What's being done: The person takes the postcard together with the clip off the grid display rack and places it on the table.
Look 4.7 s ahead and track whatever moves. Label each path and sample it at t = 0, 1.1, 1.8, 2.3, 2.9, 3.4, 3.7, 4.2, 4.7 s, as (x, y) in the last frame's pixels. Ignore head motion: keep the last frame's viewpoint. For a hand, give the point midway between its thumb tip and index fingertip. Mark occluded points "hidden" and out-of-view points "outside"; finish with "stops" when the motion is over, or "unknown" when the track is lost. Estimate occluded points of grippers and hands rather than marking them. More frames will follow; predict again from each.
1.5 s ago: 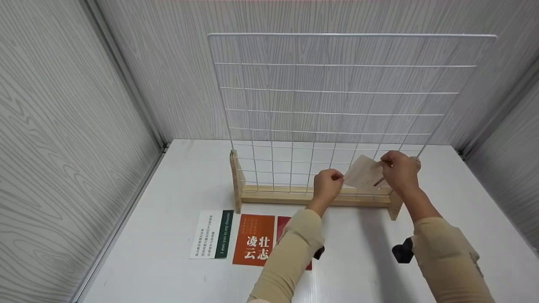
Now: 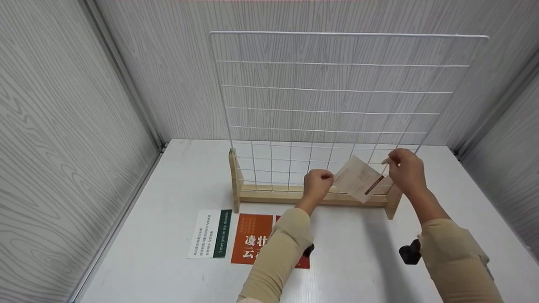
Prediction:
pale pink postcard with red label: (359, 179) (350, 188) (343, 201) (341, 216) (340, 228) (342, 235) (343, 240) (344, 243) (343, 245)
small wooden clip: (386, 163) (391, 166) (396, 185) (411, 205) (423, 220) (424, 228) (426, 229) stops
left hand: (330, 174) (319, 175) (315, 184) (315, 196) (311, 210) (312, 215) (312, 218) stops
right hand: (385, 155) (391, 157) (396, 179) (411, 195) (423, 209) (426, 216) (429, 220) (433, 225) (437, 229)

